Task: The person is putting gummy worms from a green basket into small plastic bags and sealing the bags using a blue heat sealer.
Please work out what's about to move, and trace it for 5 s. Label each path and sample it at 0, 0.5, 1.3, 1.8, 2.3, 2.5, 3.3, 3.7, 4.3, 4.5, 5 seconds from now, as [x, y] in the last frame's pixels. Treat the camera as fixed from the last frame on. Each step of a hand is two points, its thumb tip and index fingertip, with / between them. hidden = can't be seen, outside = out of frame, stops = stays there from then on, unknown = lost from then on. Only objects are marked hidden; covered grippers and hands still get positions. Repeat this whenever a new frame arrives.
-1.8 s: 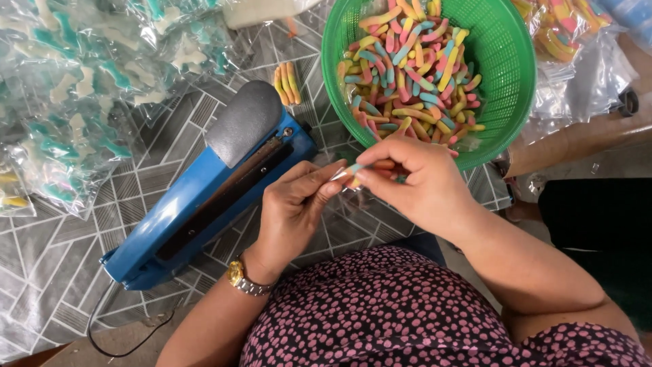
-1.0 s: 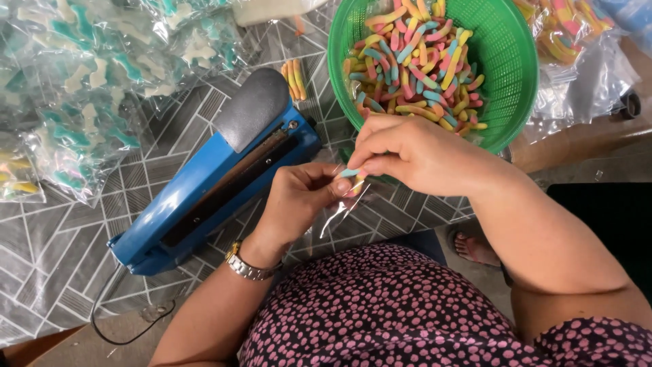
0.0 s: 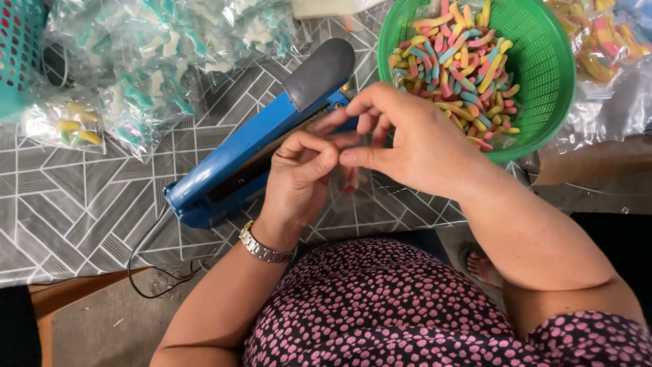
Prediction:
blue heat sealer: [264, 142] [264, 142] [264, 142] [264, 142] [264, 142] [264, 142] [271, 156] [272, 157] [275, 159] [275, 158] [270, 160]
small clear bag of gummy worms: [349, 175] [363, 168] [372, 160] [296, 171] [279, 173] [276, 172] [273, 178] stops
blue and orange gummy worm: [345, 179] [358, 187] [364, 169] [289, 179] [275, 179] [271, 180] [266, 183] stops
left hand: [333, 154]/[329, 156] [374, 199]/[375, 185] [386, 187]/[370, 169] [313, 186]/[301, 184] [296, 185]/[295, 192] [297, 185]/[293, 199] [285, 191]/[289, 198] [285, 192]/[290, 197] [286, 194]/[298, 183] stops
right hand: [345, 160]/[350, 119] [376, 135]/[388, 140] [372, 185]/[379, 158] [298, 176]/[309, 147] [282, 195]/[259, 157] [284, 192]/[279, 170] [277, 68]/[298, 43] [282, 70]/[301, 51] [295, 71]/[304, 66] [297, 69]/[306, 65] [299, 67]/[306, 68]

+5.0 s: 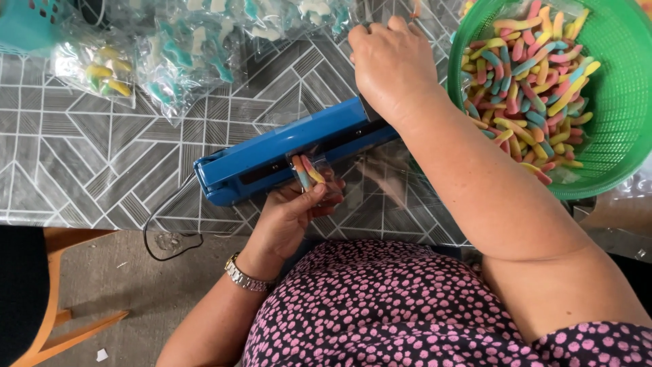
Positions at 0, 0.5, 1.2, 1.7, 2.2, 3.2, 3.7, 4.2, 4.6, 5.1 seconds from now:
left hand: [323, 187]/[331, 177] [322, 185]/[331, 174] [323, 184]/[333, 177] [321, 183]/[332, 175] [321, 178]/[330, 178] [319, 174]/[325, 192] [317, 182]/[321, 174] [323, 190]/[328, 178] stops
right hand: [357, 49]/[363, 51] [356, 51]/[364, 54] [355, 43]/[368, 55] [358, 17]/[366, 37] [350, 160]/[322, 143] [340, 156]/[326, 144] [360, 167]/[356, 151] [355, 36]/[371, 13] [363, 50]/[373, 32] [360, 62]/[368, 41]

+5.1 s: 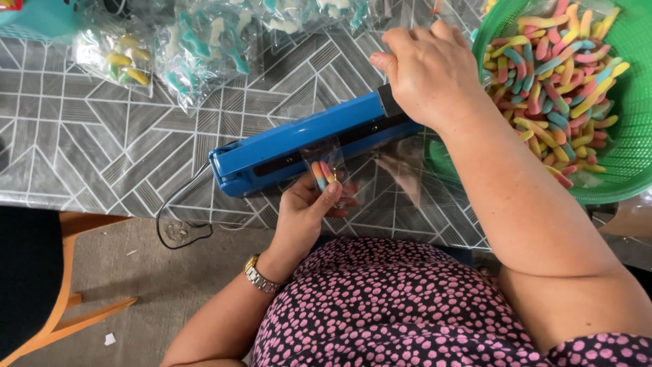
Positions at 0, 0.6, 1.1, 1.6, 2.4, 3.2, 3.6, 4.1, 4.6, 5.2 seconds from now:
small clear bag of gummy worms: [326, 172] [327, 173] [326, 172] [326, 172] [324, 174] [324, 172] [332, 172] [387, 200] [376, 214] [372, 210]
left hand: [337, 188]/[342, 178] [334, 185]/[341, 176] [333, 185]/[341, 175] [335, 186]/[340, 175] [331, 183]/[337, 185] [331, 179]/[335, 167] [337, 184]/[321, 139] [383, 215]/[386, 192] [376, 206]/[387, 189] [373, 200]/[383, 181]
right hand: [380, 59]/[387, 38] [375, 58]/[394, 53] [376, 58]/[395, 57] [411, 23]/[413, 54] [344, 177]/[332, 139] [377, 153]/[372, 147] [384, 178]/[383, 174] [387, 185]/[388, 183] [548, 243]/[540, 249] outside

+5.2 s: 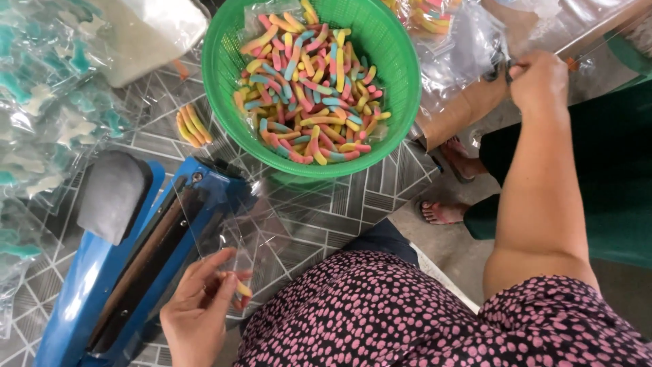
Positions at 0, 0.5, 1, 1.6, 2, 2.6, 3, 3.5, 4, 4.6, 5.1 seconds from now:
small clear bag of gummy worms: [240, 285] [245, 273] [234, 282] [252, 293] [258, 291] [257, 290] [262, 290] [267, 294] [266, 295] [229, 283] [249, 270]
black-handled scissors: [499, 64] [496, 76] [452, 127] [315, 253] [321, 249] [314, 248] [315, 247] [309, 249] [308, 249] [297, 217] [304, 215]
clear plastic bag offcut: hidden hidden hidden hidden hidden hidden hidden [283, 197] [283, 200] [205, 207] [210, 218]
left hand: [235, 277]/[232, 253] [243, 260]/[237, 229] [243, 263]/[230, 222] [270, 280]/[260, 225] [276, 278]/[266, 224] [277, 280]/[265, 225] [283, 283]/[273, 225] [282, 287]/[274, 228] [278, 289]/[273, 228] [238, 275]/[197, 226] [259, 277]/[204, 239]
right hand: [516, 75]/[511, 70] [494, 83]/[508, 82] [455, 169]/[438, 151] [351, 274]/[324, 251] [351, 274]/[325, 250] [339, 270]/[321, 252] [342, 269]/[317, 251] [332, 273]/[309, 255] [328, 270]/[300, 254] [312, 224]/[307, 210] [267, 281]/[264, 275]

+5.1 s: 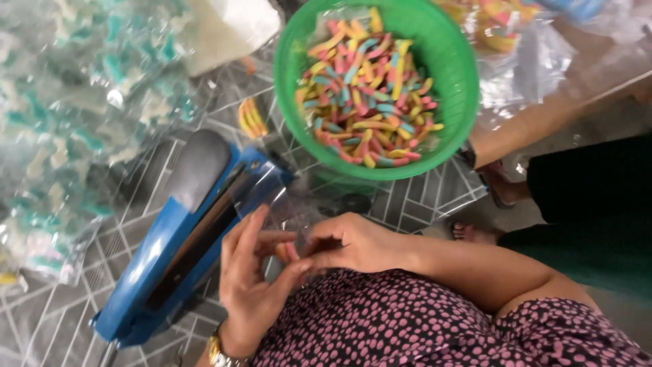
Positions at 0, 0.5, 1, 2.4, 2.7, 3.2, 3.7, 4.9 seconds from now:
small clear bag of gummy worms: [293, 253] [323, 240] [464, 68] [303, 196] [537, 23] [518, 52] hidden hidden
blue and orange gummy worm: hidden [319, 247] [462, 65] hidden [535, 20] [516, 49] hidden hidden
clear plastic bag offcut: [267, 198] [269, 194] [304, 199] hidden [315, 211] [316, 212] [303, 211] [318, 244]
left hand: [303, 260]/[260, 216] [301, 250]/[259, 210] [298, 220]/[303, 219] unknown
right hand: [308, 267]/[305, 261] [323, 254]/[315, 236] [471, 79]/[458, 63] [325, 195]/[317, 164] [533, 39]/[541, 43] [493, 80]/[502, 73] [337, 209]/[323, 166] [322, 234]/[316, 233]

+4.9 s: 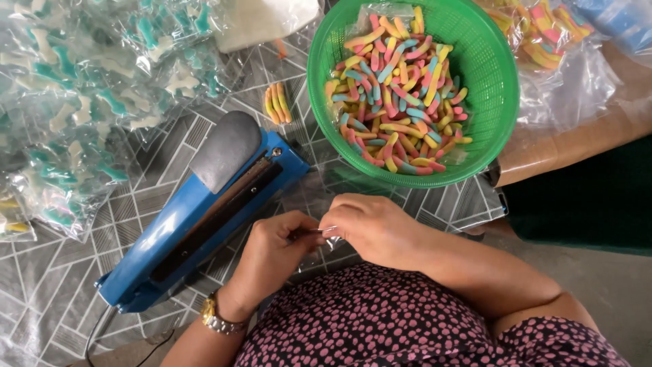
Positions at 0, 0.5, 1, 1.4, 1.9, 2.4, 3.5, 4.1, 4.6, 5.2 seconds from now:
clear plastic bag offcut: [326, 240] [314, 203] [327, 203] [328, 204] [320, 207] [314, 202] [289, 224] [288, 234] [259, 264] [256, 244]
pink and yellow gummy worm: hidden hidden [347, 151] [333, 164] [317, 197] [314, 204] [302, 231] [286, 233] [273, 240] [260, 246]
left hand: [322, 241]/[323, 241] [303, 197]/[309, 195] [317, 208]/[329, 201] [318, 212]/[330, 203] [315, 201]/[320, 187] [334, 224]/[317, 194] [300, 248]/[281, 213] [301, 261]/[293, 224] [287, 254]/[286, 250] [259, 241]/[265, 234]
right hand: [331, 230]/[326, 229] [386, 140]/[390, 133] [363, 141]/[377, 133] [357, 146]/[365, 138] [318, 189]/[320, 176] [325, 197]/[330, 190] [310, 238]/[301, 223] [304, 235]/[290, 230] [267, 256]/[271, 257] [264, 232]/[253, 197]

